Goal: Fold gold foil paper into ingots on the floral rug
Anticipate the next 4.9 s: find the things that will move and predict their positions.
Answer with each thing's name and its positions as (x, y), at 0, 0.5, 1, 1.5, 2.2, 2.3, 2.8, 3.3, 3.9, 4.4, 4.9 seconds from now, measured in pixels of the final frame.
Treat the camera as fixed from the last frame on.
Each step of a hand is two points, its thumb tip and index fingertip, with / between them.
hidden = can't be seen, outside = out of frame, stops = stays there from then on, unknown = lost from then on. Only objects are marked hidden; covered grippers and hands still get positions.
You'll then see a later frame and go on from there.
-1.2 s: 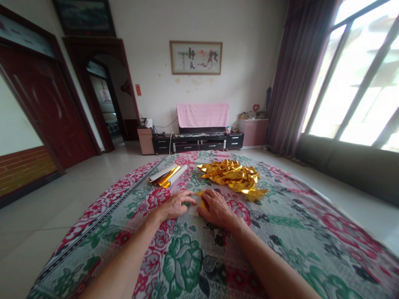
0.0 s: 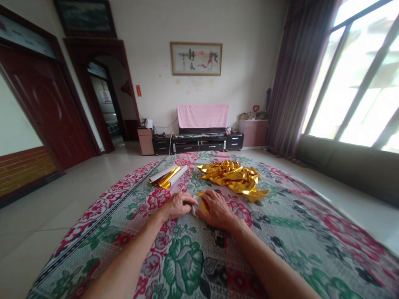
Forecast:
left hand: (188, 207)/(198, 206) (191, 211)/(196, 210) (192, 211)/(197, 211) (191, 212)/(196, 212) (192, 211)/(197, 211) (193, 211)/(197, 211) (196, 209)/(198, 210) (197, 209)/(197, 211) (197, 208)/(197, 209) stops
right hand: (198, 211)/(201, 200) (197, 211)/(201, 200) (199, 211)/(201, 204) (205, 204)/(201, 202) (204, 210)/(203, 209) (203, 212)/(203, 208) stops

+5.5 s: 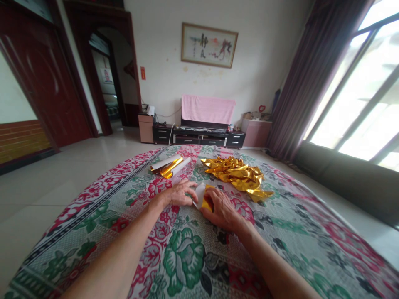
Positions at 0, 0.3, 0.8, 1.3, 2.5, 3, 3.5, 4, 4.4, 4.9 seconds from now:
left hand: (192, 203)/(196, 204) (192, 205)/(198, 205) (193, 205)/(196, 204) (197, 204)/(196, 202) stops

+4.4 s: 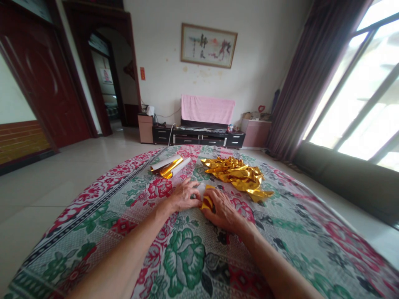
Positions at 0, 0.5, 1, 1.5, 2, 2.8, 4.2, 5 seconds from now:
left hand: (200, 205)/(199, 201) (201, 204)/(199, 201) (196, 200)/(198, 200) (191, 196)/(198, 196) (201, 204)/(199, 196) (200, 208)/(200, 196) (195, 197)/(196, 200) (199, 196)/(199, 196)
right hand: (205, 208)/(204, 199) (205, 209)/(202, 203) (205, 209)/(203, 204) (204, 210)/(203, 204) (205, 209)/(203, 204) (205, 209)/(202, 204) (210, 208)/(202, 204) (207, 201)/(205, 198)

